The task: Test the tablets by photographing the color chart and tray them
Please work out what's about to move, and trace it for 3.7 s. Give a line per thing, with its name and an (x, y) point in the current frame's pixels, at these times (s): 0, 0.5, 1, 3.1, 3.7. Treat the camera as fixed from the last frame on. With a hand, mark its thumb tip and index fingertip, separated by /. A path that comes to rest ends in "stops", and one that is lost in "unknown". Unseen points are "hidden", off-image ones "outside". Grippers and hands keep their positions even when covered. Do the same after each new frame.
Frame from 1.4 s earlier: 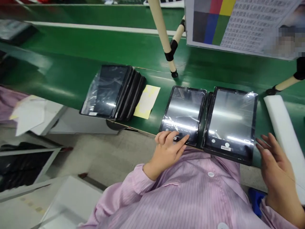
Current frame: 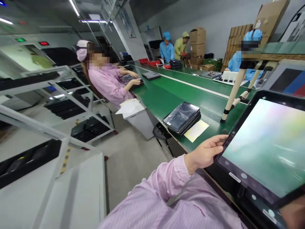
black tablet: (267, 149) outside outside (224, 157) (224, 157)
black tablet: (267, 213) (267, 213) (267, 213) (296, 206) outside
left hand: (225, 149)/(231, 138) (258, 187)/(241, 134) (266, 192)/(243, 135) (271, 183)/(264, 174) (258, 182)/(239, 132)

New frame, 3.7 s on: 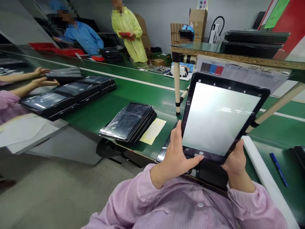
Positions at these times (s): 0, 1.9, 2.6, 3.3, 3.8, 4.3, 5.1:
black tablet: (222, 119) (223, 148) (220, 159) (220, 159) (220, 159) (219, 157) (178, 142)
left hand: (201, 155)/(179, 120) (198, 145)/(196, 136) (178, 148)/(183, 142) (178, 152)/(182, 149) (184, 154)/(188, 148) (208, 164)/(205, 146) (169, 137)/(168, 133)
right hand: (241, 138)/(219, 133) (265, 141)/(257, 125) (227, 158)/(220, 151) (240, 167)/(231, 161) (249, 165)/(242, 154) unknown

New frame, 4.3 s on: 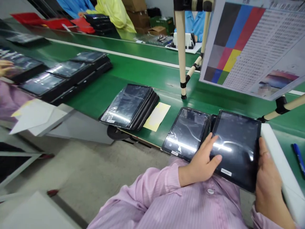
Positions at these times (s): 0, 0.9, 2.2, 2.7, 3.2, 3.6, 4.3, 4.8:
white foam strip: (285, 170) (285, 170) (285, 170) (285, 170) (285, 170) (264, 165) (268, 161) outside
black tablet: (234, 150) (186, 129) hidden outside hidden hidden hidden hidden
left hand: (220, 156)/(217, 135) (174, 124)/(174, 119) outside (245, 152)/(254, 148) (210, 176)/(210, 142) (215, 172)/(223, 161) (205, 172)/(213, 163) (213, 171)/(207, 139)

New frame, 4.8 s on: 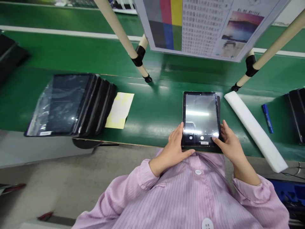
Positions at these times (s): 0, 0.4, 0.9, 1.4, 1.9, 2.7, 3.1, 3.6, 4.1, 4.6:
black tablet: (201, 121) (206, 121) (213, 121) (200, 87) (203, 64) (179, 106) (194, 118) (212, 112) (208, 119) (206, 123)
left hand: (194, 150)/(183, 121) (197, 146)/(186, 118) (198, 122)/(197, 118) (171, 135)/(125, 95) (182, 134)/(98, 91) (115, 115)/(123, 87) (149, 121)/(149, 101) (171, 121)/(170, 98) (177, 118)/(174, 103) (190, 115)/(189, 108)

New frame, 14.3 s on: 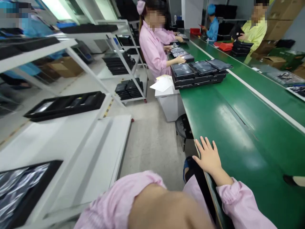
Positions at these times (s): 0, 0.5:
right hand: (194, 156)/(196, 141) (186, 137)/(189, 124)

